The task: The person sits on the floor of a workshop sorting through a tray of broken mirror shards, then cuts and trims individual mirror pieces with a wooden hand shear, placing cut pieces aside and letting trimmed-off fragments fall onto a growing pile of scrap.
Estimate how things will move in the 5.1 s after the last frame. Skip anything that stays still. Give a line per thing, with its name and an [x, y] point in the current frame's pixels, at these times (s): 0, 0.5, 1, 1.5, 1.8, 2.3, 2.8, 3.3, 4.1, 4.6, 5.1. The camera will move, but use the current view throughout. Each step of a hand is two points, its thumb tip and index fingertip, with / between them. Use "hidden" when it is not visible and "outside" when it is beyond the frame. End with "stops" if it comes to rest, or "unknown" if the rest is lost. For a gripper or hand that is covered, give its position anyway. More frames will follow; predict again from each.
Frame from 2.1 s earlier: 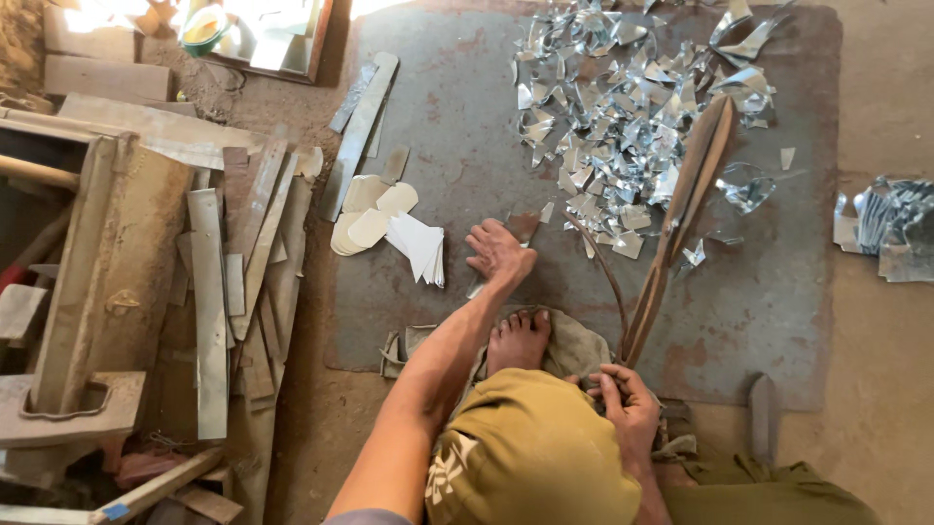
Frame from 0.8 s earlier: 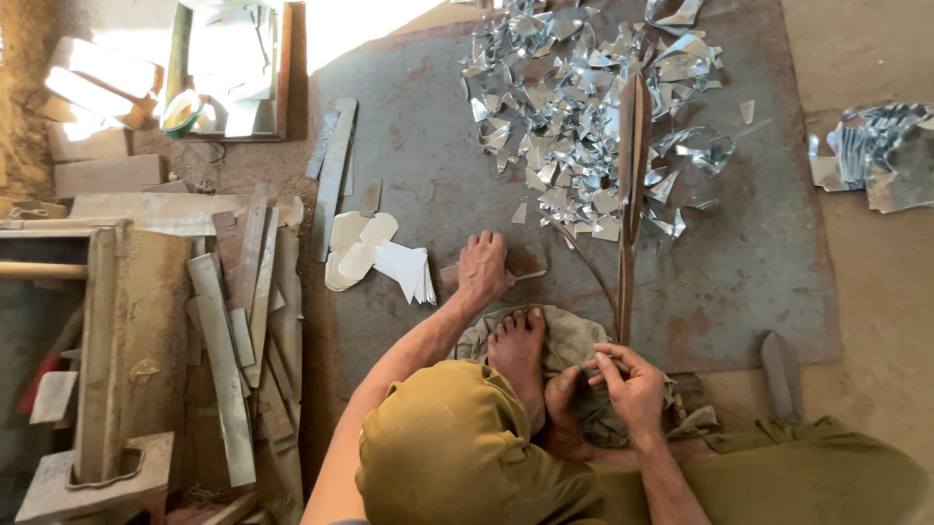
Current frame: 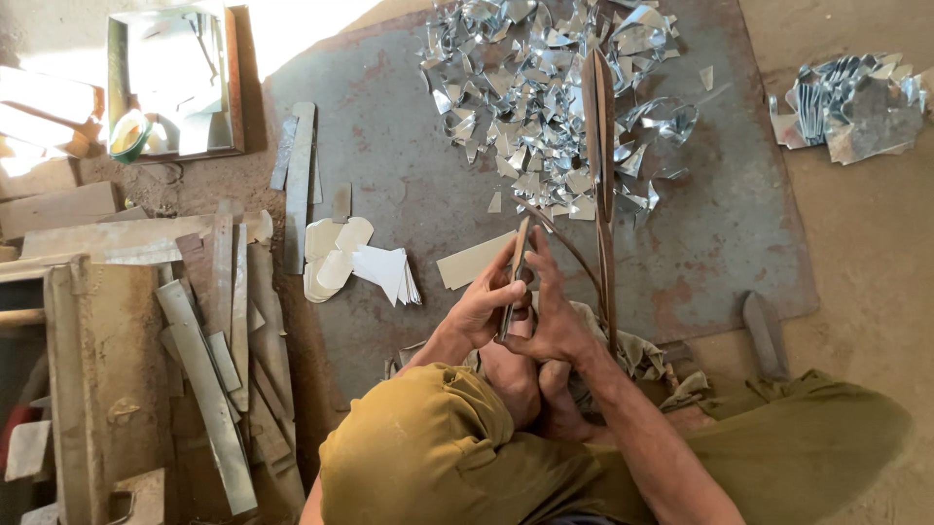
thin bunch of rectangular mirror pieces: [514, 280] [490, 252] [489, 251] [522, 290] [538, 311] [546, 316] [548, 322] [548, 327] [548, 327] [564, 283] [592, 291]
left hand: [522, 285]/[526, 235] [505, 282]/[483, 232] [490, 267]/[475, 239] [531, 308]/[533, 258] [547, 337]/[556, 278] [556, 339]/[562, 280] [548, 357]/[559, 288] [551, 361]/[561, 292] [551, 367]/[563, 290] [537, 304]/[565, 234] [566, 309]/[585, 249]
right hand: [502, 333]/[531, 254] [525, 307]/[548, 254] [547, 316]/[550, 290] [511, 357]/[550, 266] [515, 365]/[564, 265] [521, 373]/[560, 283] [522, 383]/[563, 284] [521, 390]/[558, 290] [519, 385]/[559, 295] [551, 292]/[560, 268] [587, 305]/[591, 290]

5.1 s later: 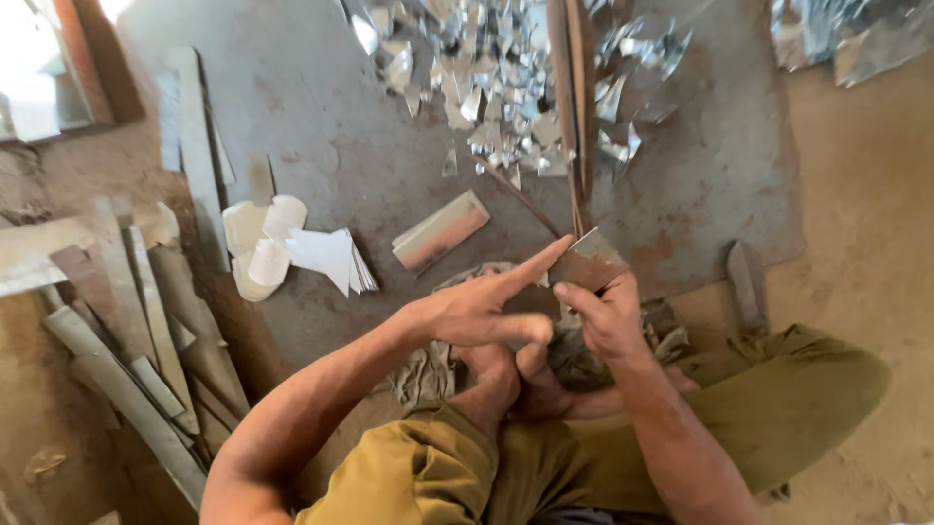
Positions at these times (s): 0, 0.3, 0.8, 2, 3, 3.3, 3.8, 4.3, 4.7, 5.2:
large long-handled shears: [576, 153] [576, 153] [576, 153] [589, 164] [597, 179] [595, 183] [601, 190] [595, 176] [583, 165] [579, 167]
thin bunch of rectangular mirror pieces: [569, 280] [555, 292] [572, 296] [529, 22] [587, 83] [585, 87] [584, 92] [582, 106] [465, 61] [571, 333]
left hand: [542, 324]/[561, 235] [507, 256]/[556, 250] [547, 312]/[565, 256] [514, 52]/outside [563, 119]/[598, 24] [565, 121]/[596, 31] [561, 129]/[597, 38] [562, 135]/[590, 53] [483, 48]/[500, 32] [533, 333]/[588, 288]
right hand: [563, 286]/[567, 268] [558, 295]/[557, 285] [566, 300]/[562, 287] [573, 385]/[587, 344] [576, 358]/[598, 312] [574, 351]/[593, 310] [581, 337]/[609, 302] [575, 353]/[565, 346] [580, 387]/[608, 333] [583, 341]/[575, 323]

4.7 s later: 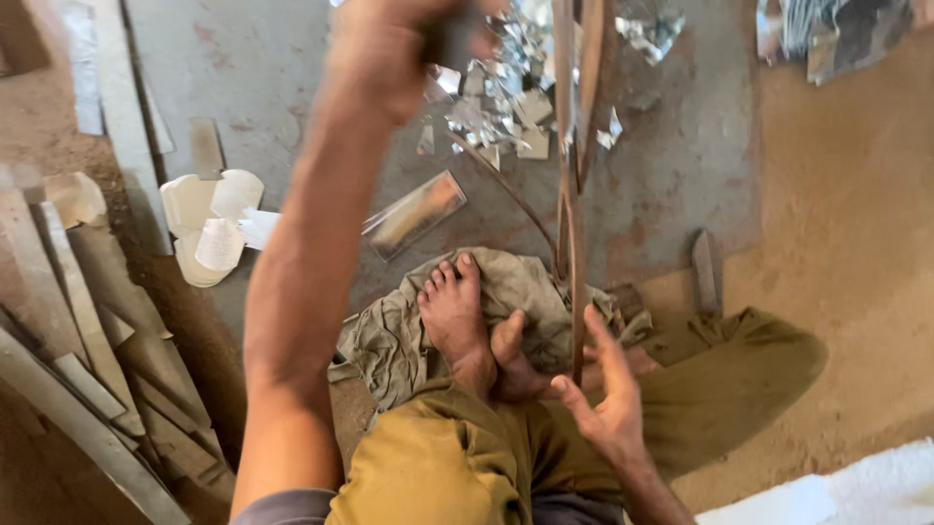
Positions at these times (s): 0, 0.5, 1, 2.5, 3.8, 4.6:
thin bunch of rectangular mirror pieces: [460, 29] [550, 322] [571, 285] [597, 79] [586, 103] [421, 249]
left hand: [482, 17]/outside [514, 324]/[571, 279] [541, 286]/[567, 256] [548, 74]/[557, 48] [545, 100]/[572, 56] [428, 241]/[425, 211]
right hand: [558, 376]/[586, 321] [560, 329]/[552, 310] [593, 299]/[586, 285] [549, 357]/[551, 350] [548, 364]/[543, 352] [471, 283]/[469, 255]

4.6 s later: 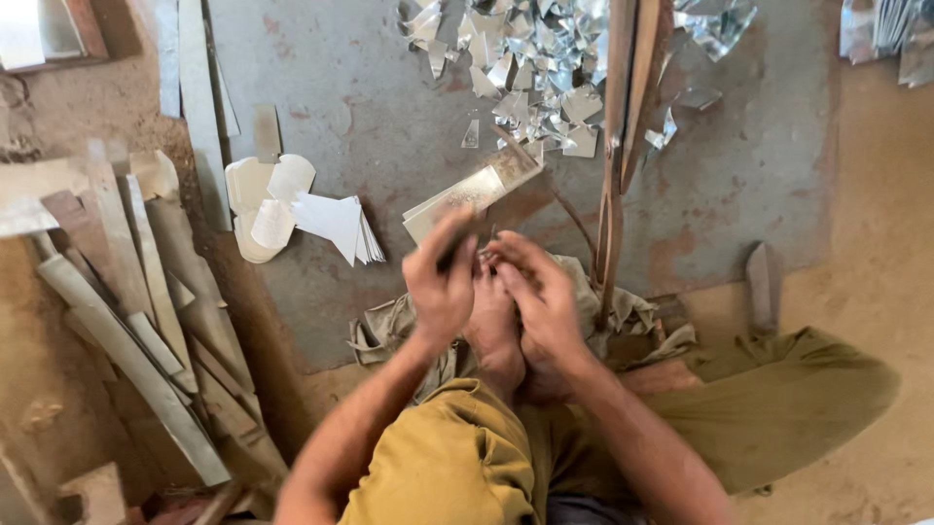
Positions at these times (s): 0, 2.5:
thin bunch of rectangular mirror pieces: [460, 241] [502, 263]
left hand: [467, 233]/[466, 204] [483, 258]/[495, 236]
right hand: [507, 279]/[507, 251] [494, 258]/[488, 269]

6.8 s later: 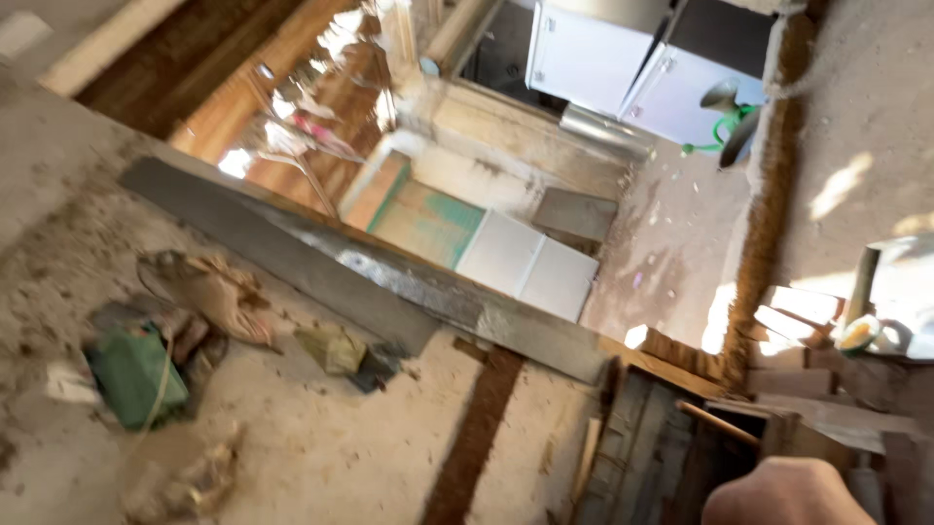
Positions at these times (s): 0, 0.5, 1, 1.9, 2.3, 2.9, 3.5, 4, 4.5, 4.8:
left hand: [487, 414]/[481, 380] [443, 381]/[434, 338] unknown

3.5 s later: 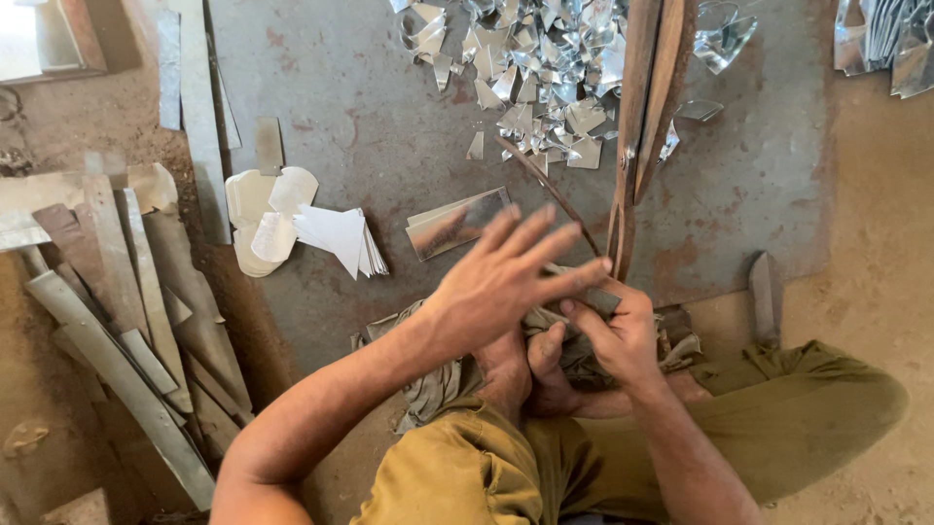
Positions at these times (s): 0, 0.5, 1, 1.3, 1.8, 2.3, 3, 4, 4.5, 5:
thin bunch of rectangular mirror pieces: [572, 287] [543, 255] [569, 322] [578, 281] [601, 286] [602, 291] [607, 282] [646, 80] [663, 78] [664, 78]
left hand: [541, 291]/[610, 262] [554, 277]/[543, 234] [579, 362]/[588, 307] [545, 312]/[540, 242] [576, 373]/[604, 218] [575, 343]/[605, 242] [586, 316]/[605, 231] [638, 102]/outside [637, 106]/outside [638, 107]/[683, 5]
right hand: [572, 304]/[568, 293] [553, 286]/[559, 270] [540, 389]/[578, 302] [567, 342]/[661, 263] [616, 284]/[615, 268] [611, 287]/[609, 271] [621, 283]/[651, 218] [597, 385]/[600, 387] [599, 386]/[596, 379] [598, 370]/[603, 335]

